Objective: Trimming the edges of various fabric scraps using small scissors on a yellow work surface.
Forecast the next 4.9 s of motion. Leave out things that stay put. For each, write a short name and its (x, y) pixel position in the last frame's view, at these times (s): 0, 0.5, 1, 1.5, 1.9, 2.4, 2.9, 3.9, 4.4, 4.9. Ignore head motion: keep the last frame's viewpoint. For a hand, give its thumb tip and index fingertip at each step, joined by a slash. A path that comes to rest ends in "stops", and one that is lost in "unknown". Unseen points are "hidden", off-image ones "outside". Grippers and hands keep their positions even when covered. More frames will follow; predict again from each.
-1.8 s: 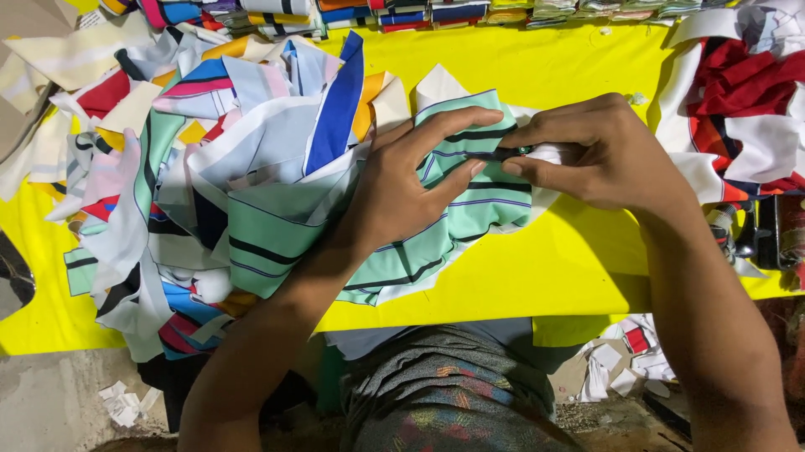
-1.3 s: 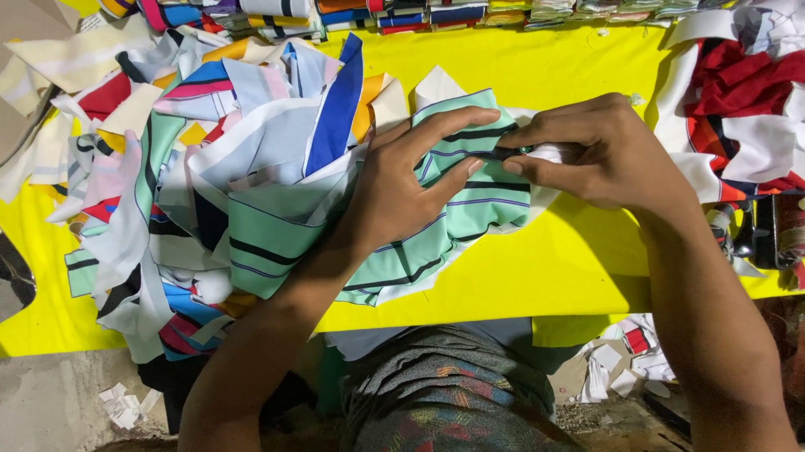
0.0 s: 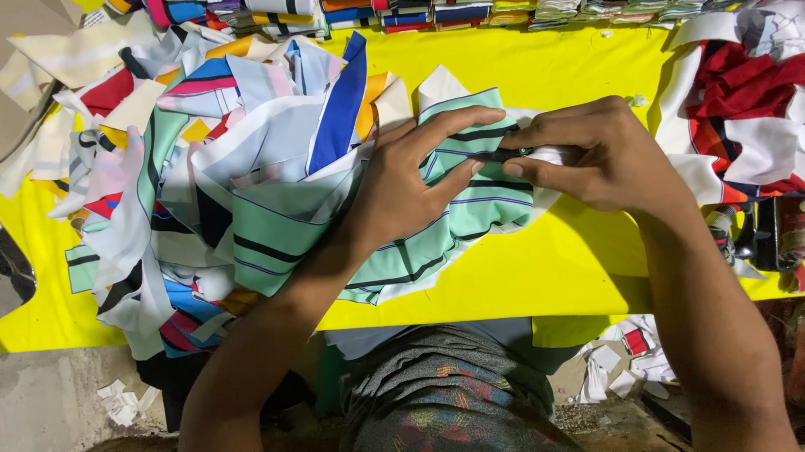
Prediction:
mint green striped fabric: (434, 231) (431, 221) (431, 230) (410, 200) (423, 207) (438, 221) (437, 224) (432, 224) (428, 220) (424, 219)
small black thread scissors: (523, 152) (542, 139) (538, 137) (615, 105) (580, 111) (562, 113) (546, 119) (547, 115) (537, 125) (539, 135)
left hand: (479, 162)/(495, 115) (449, 131)/(472, 78) (471, 148)/(491, 111) (393, 130)/(380, 142) (431, 122)/(445, 61) (466, 153)/(440, 144) (476, 164)/(480, 146) (473, 167)/(480, 165) (478, 167)/(479, 152) (475, 157)/(478, 138)
right hand: (507, 173)/(495, 153) (545, 153)/(520, 138) (499, 158)/(505, 134) (574, 124)/(592, 126) (543, 130)/(554, 127) (531, 132)/(545, 132) (520, 136)/(528, 135) (521, 127)/(530, 129) (512, 135)/(515, 126) (543, 153)/(517, 130)

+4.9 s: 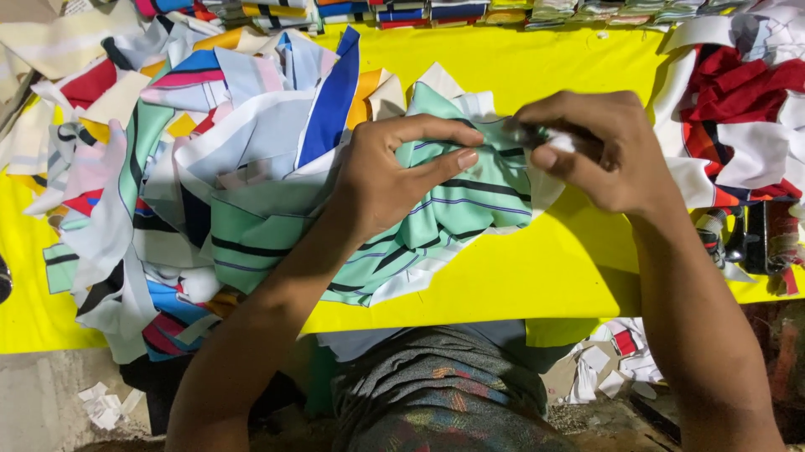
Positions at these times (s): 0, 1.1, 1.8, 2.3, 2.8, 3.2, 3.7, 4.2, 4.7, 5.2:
small black thread scissors: (538, 136) (518, 149) stops
right hand: (542, 155)/(516, 131) (512, 162)/(496, 145) (514, 163)/(499, 147) (507, 164)/(492, 144) (506, 165)/(493, 143) (509, 164)/(497, 146) (506, 165)/(494, 144) (510, 166)/(498, 145) (504, 168)/(492, 143) (502, 168)/(492, 142)

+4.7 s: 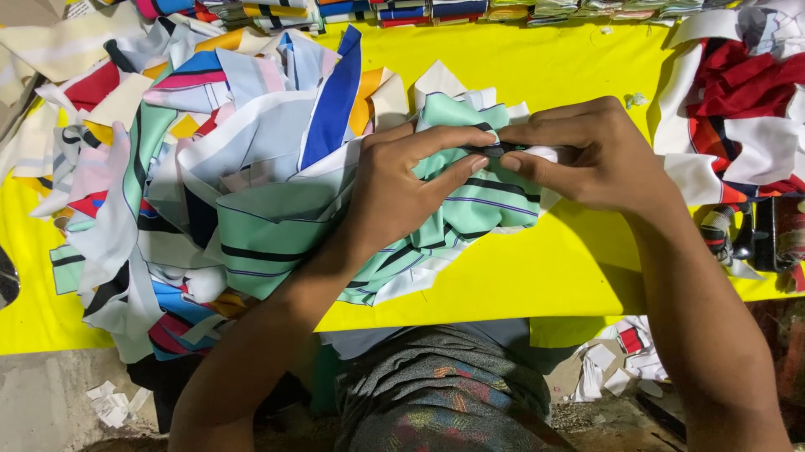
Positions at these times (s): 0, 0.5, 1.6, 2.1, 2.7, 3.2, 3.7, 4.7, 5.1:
right hand: (503, 166)/(492, 141) (501, 166)/(491, 140) (502, 167)/(490, 143) (499, 167)/(485, 141) (501, 168)/(483, 143) (493, 170)/(478, 143) (498, 174)/(481, 141) (497, 171)/(481, 144) (500, 163)/(472, 139)

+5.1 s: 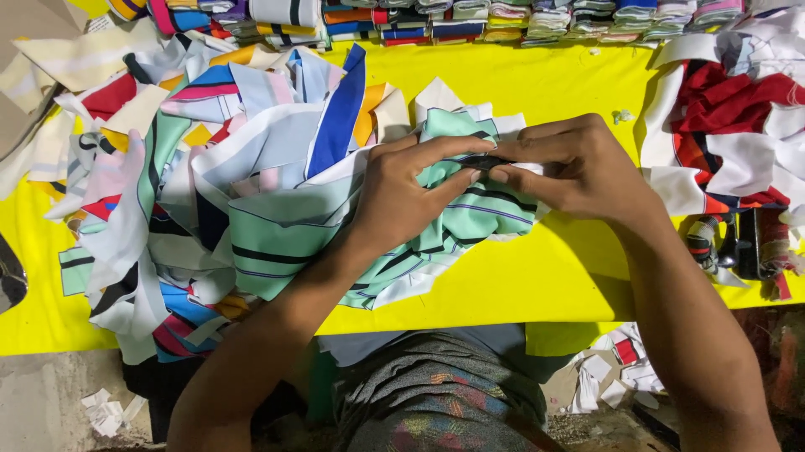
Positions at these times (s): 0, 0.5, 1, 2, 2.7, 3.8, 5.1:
mint green striped fabric: (433, 235) (432, 235) (431, 235) (433, 236) (409, 210) (429, 219) (427, 216)
small black thread scissors: (501, 163) (497, 163) (497, 164) (546, 147) (646, 90) (604, 110) (562, 111)
left hand: (475, 167)/(493, 139) (475, 168)/(495, 139) (474, 169)/(496, 138) (466, 158)/(489, 127) (434, 148)/(409, 133) (460, 142)/(461, 122) (477, 157)/(480, 142)
right hand: (495, 172)/(469, 149) (492, 174)/(467, 148) (491, 174)/(466, 147) (549, 155)/(524, 149) (583, 114)/(604, 96) (560, 119)/(569, 128) (547, 129)/(528, 84)

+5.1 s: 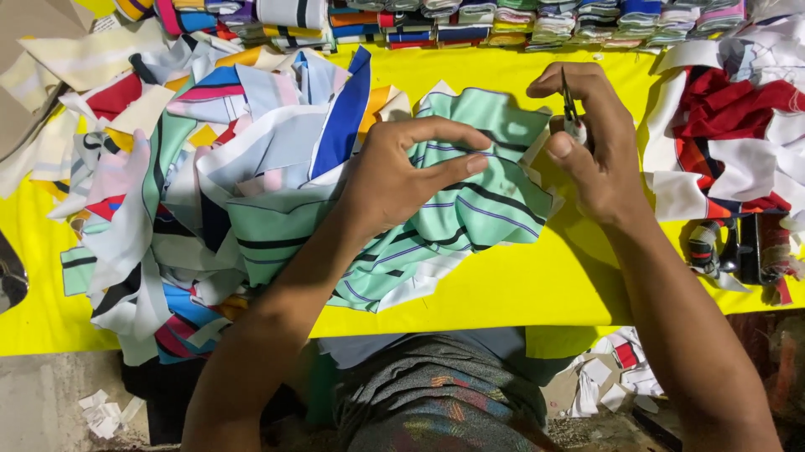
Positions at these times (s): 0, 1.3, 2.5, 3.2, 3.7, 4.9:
small black thread scissors: (571, 116) (524, 154) (521, 161) stops
right hand: (557, 134)/(537, 89) (522, 164)/(504, 150) (510, 171)/(503, 157) (507, 171)/(498, 158) stops

